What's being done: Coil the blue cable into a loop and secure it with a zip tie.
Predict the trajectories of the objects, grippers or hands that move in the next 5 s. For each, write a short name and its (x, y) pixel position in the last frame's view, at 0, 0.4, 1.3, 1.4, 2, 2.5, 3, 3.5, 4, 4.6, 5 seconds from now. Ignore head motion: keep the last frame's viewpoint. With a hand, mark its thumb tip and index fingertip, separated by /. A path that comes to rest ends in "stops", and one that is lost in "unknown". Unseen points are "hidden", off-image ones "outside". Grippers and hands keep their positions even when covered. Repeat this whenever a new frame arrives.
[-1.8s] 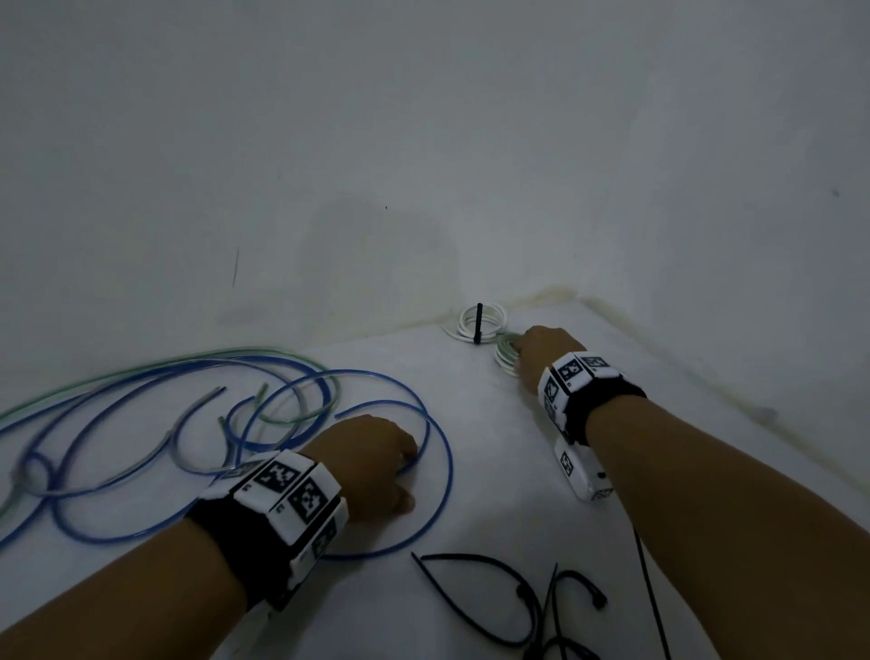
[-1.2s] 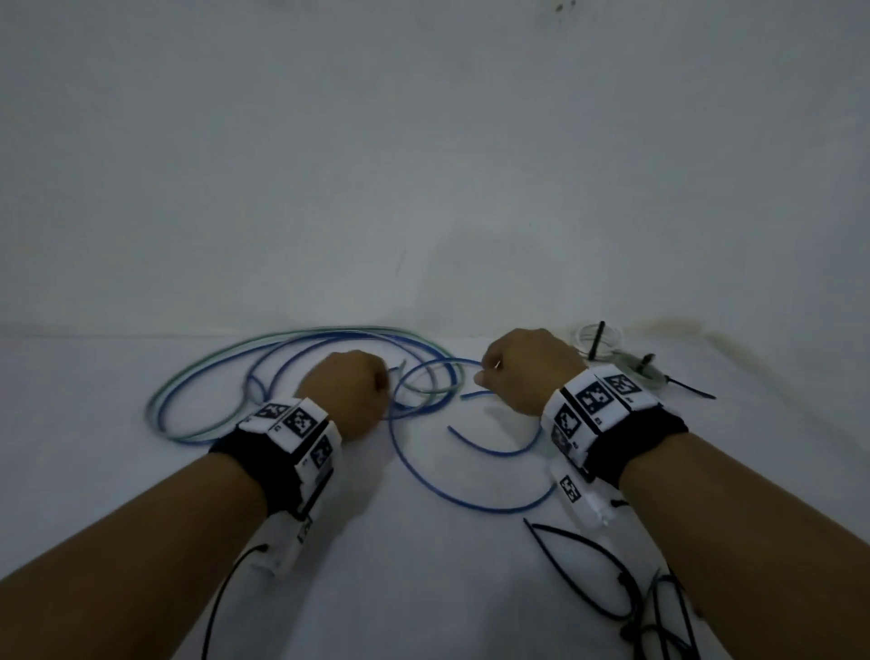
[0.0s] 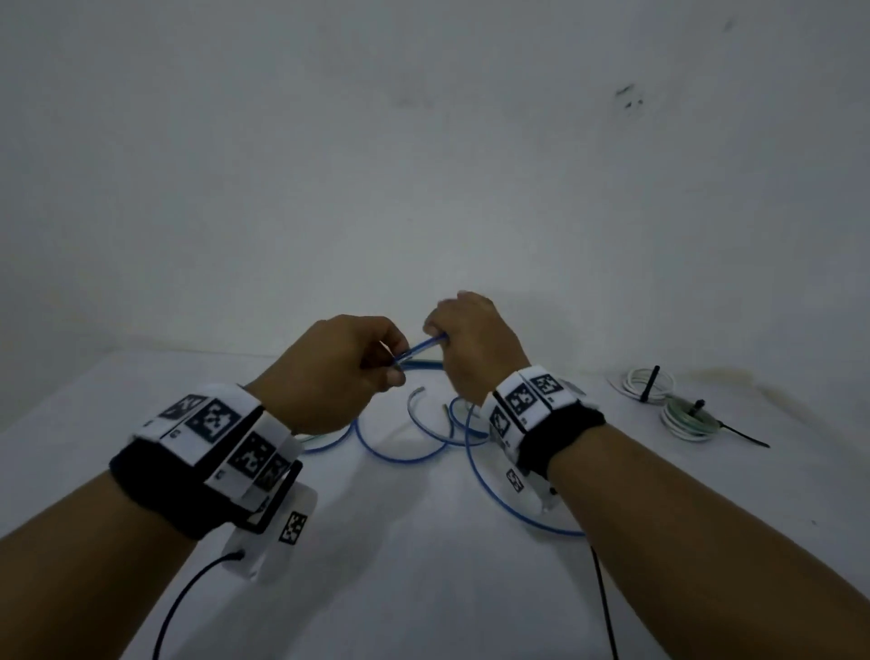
translucent pale blue cable: (417, 348) (390, 372) (404, 338) (404, 339) (398, 327) (410, 346) (363, 350) (450, 375) (423, 441) (410, 442) (421, 416)
left hand: (402, 373)/(403, 365) (287, 412)/(291, 409) (339, 387)/(339, 353) (380, 395)/(367, 319) (304, 362)/(297, 367) (374, 351)/(391, 326) (301, 344)/(311, 335) (417, 459)/(439, 447) (419, 441)/(429, 428) (404, 408)/(401, 428) (421, 443)/(430, 400)
right hand: (449, 342)/(429, 326) (477, 348)/(475, 350) (462, 339)/(467, 354) (437, 335)/(442, 347) (486, 332)/(486, 346) (428, 359)/(433, 364) (432, 426)/(424, 408) (432, 403)/(431, 368) (434, 439)/(403, 436) (435, 429)/(422, 425) (440, 411)/(425, 413)

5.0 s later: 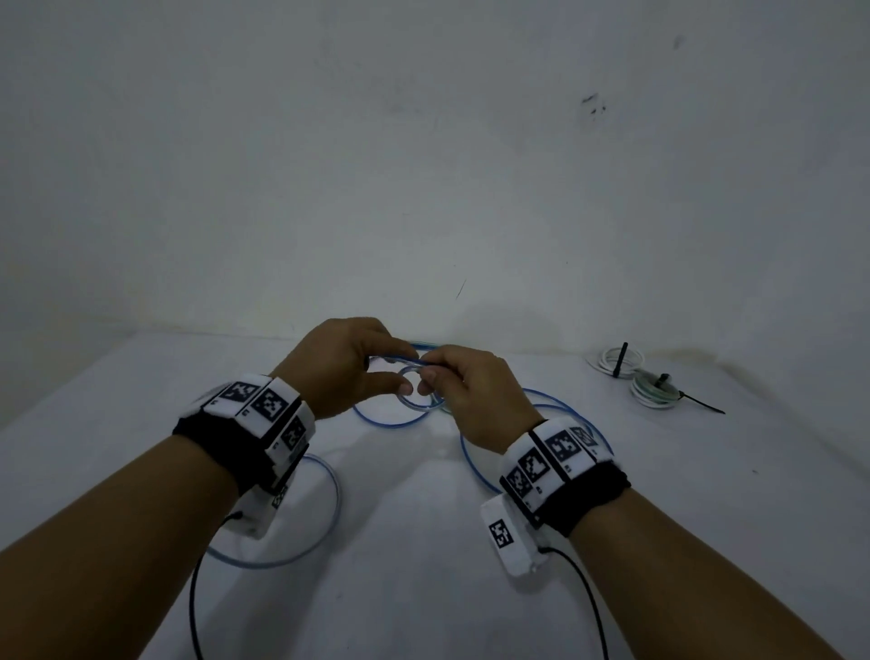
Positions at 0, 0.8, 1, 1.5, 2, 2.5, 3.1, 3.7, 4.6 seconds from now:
translucent pale blue cable: (413, 367) (413, 353) (406, 373) (414, 350) (411, 372) (412, 349) (423, 349) (418, 346) (420, 367)
left hand: (413, 389)/(421, 356) (406, 335)/(417, 333) (411, 350)/(415, 356) (403, 333)/(411, 332) (411, 355)/(421, 352) (394, 337)/(404, 336) (395, 343)/(413, 336) (400, 348)/(406, 327) (412, 350)/(420, 341)
right hand: (429, 365)/(417, 368) (431, 346)/(422, 335) (418, 368)/(414, 349) (432, 344)/(428, 332) (422, 364)/(413, 356) (427, 351)/(418, 346) (446, 342)/(442, 332) (438, 342)/(433, 330) (434, 350)/(424, 343)

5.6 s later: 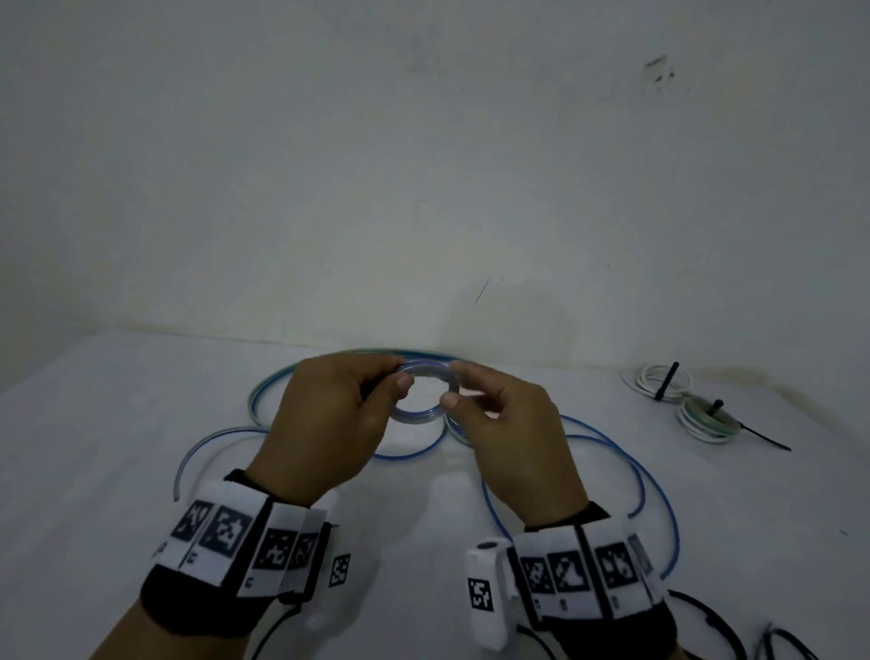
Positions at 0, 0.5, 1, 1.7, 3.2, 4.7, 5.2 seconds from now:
translucent pale blue cable: (424, 391) (427, 399) (417, 388) (422, 381) (444, 390) (426, 388) (439, 397)
left hand: (408, 368)/(415, 380) (410, 373)/(418, 354) (402, 361)/(407, 361) (399, 362)/(407, 371) (421, 369)/(422, 346) (401, 364)/(414, 358) (420, 377)/(425, 354)
right hand: (447, 392)/(445, 365) (449, 395)/(441, 390) (440, 390)/(438, 363) (450, 381)/(442, 364) (468, 375)/(458, 362) (452, 385)/(448, 373) (466, 379)/(453, 367)

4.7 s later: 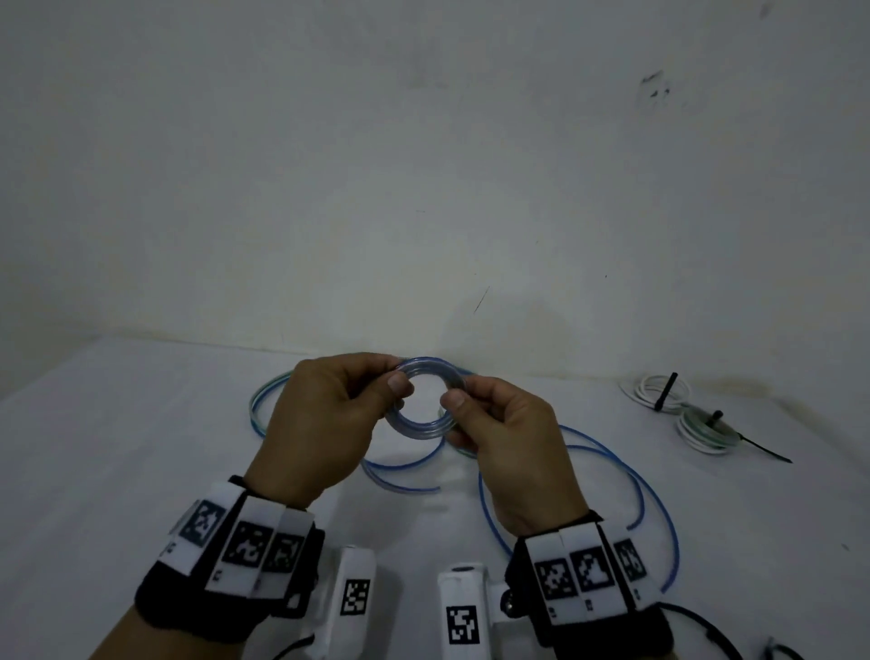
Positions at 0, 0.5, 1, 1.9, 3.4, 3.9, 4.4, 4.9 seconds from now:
translucent pale blue cable: (424, 397) (437, 406) (421, 417) (422, 415) (485, 493) (594, 588) (636, 615) (589, 609)
black zip tie: (787, 650) (787, 650) (787, 650) (787, 650) (787, 650) (787, 650) (783, 646) (610, 498)
left hand: (399, 373)/(412, 367) (418, 386)/(423, 363) (417, 397)/(422, 389) (412, 390)/(418, 378) (473, 434)/(487, 437) (585, 511)/(595, 536) (623, 537)/(635, 552) (574, 529)/(604, 543)
right hand: (450, 394)/(446, 382) (463, 389)/(451, 376) (438, 408)/(434, 378) (447, 401)/(436, 385) (511, 454)/(497, 471) (775, 607)/(798, 602) (822, 657)/(830, 658) (651, 447)/(655, 463)

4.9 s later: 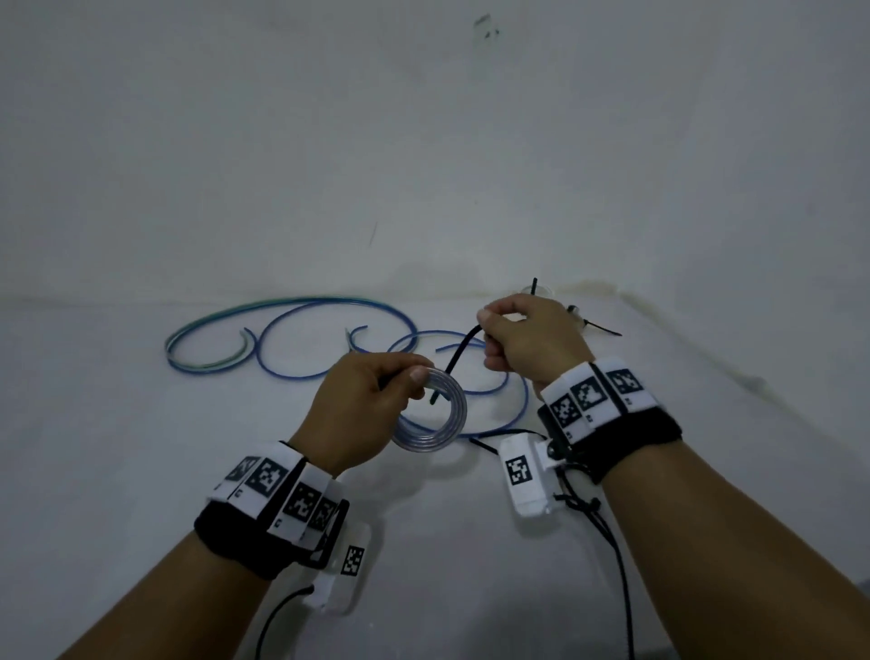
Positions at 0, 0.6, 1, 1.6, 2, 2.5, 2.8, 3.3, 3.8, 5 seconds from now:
translucent pale blue cable: (431, 411) (367, 382) (329, 329) (276, 291) (288, 309) (289, 310) (295, 313) (307, 315) (327, 323) (303, 304)
black zip tie: (458, 354) (379, 374) (329, 342) (265, 292) (299, 284) (299, 291) (304, 291) (318, 288) (344, 284) (335, 262)
left hand: (420, 365)/(438, 369) (365, 331)/(378, 335) (322, 289)/(342, 283) (260, 270)/(273, 268) (290, 274)/(307, 271) (295, 277)/(310, 272) (299, 281)/(315, 273) (314, 291)/(329, 284) (334, 301)/(349, 305) (323, 294)/(314, 279)
right hand: (481, 313)/(484, 323) (365, 305)/(368, 327) (321, 261)/(315, 267) (294, 318)/(271, 302) (309, 277)/(298, 282) (317, 289)/(311, 296) (321, 289)/(313, 295) (333, 282)/(327, 277) (362, 262)/(361, 257) (329, 280)/(325, 281)

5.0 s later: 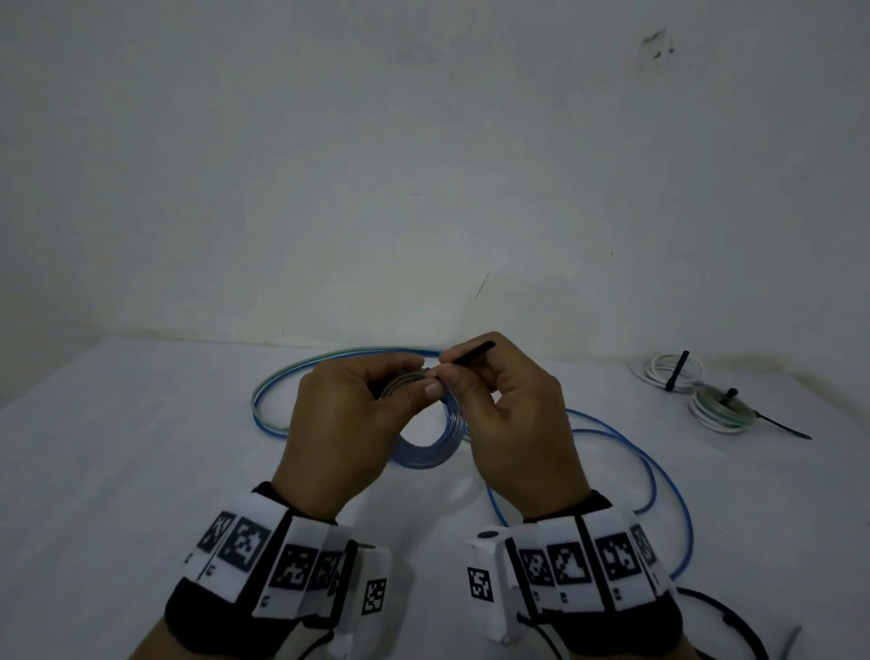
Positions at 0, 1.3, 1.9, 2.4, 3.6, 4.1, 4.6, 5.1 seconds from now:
translucent pale blue cable: (426, 422) (458, 434) (659, 395) (619, 374) (628, 374) stops
black zip tie: (470, 355) (475, 359) (684, 355) (640, 339) (636, 346) stops
blue cable: (398, 362) (398, 362) (398, 362) (398, 362) (430, 338) (414, 312) (405, 302) (394, 311)
left hand: (440, 383)/(427, 357) (439, 366)/(448, 379) (557, 456)/(536, 414) (544, 464)/(536, 422) (361, 364)/(361, 370) (340, 352)/(359, 341) (396, 347)/(383, 282) (272, 299)/(278, 306)
right hand: (450, 366)/(445, 367) (454, 463)/(447, 441) (656, 410)/(658, 415) (627, 389)/(635, 399) (494, 357)/(494, 359) (482, 308)/(477, 317) (438, 295)/(431, 288) (507, 335)/(510, 362)

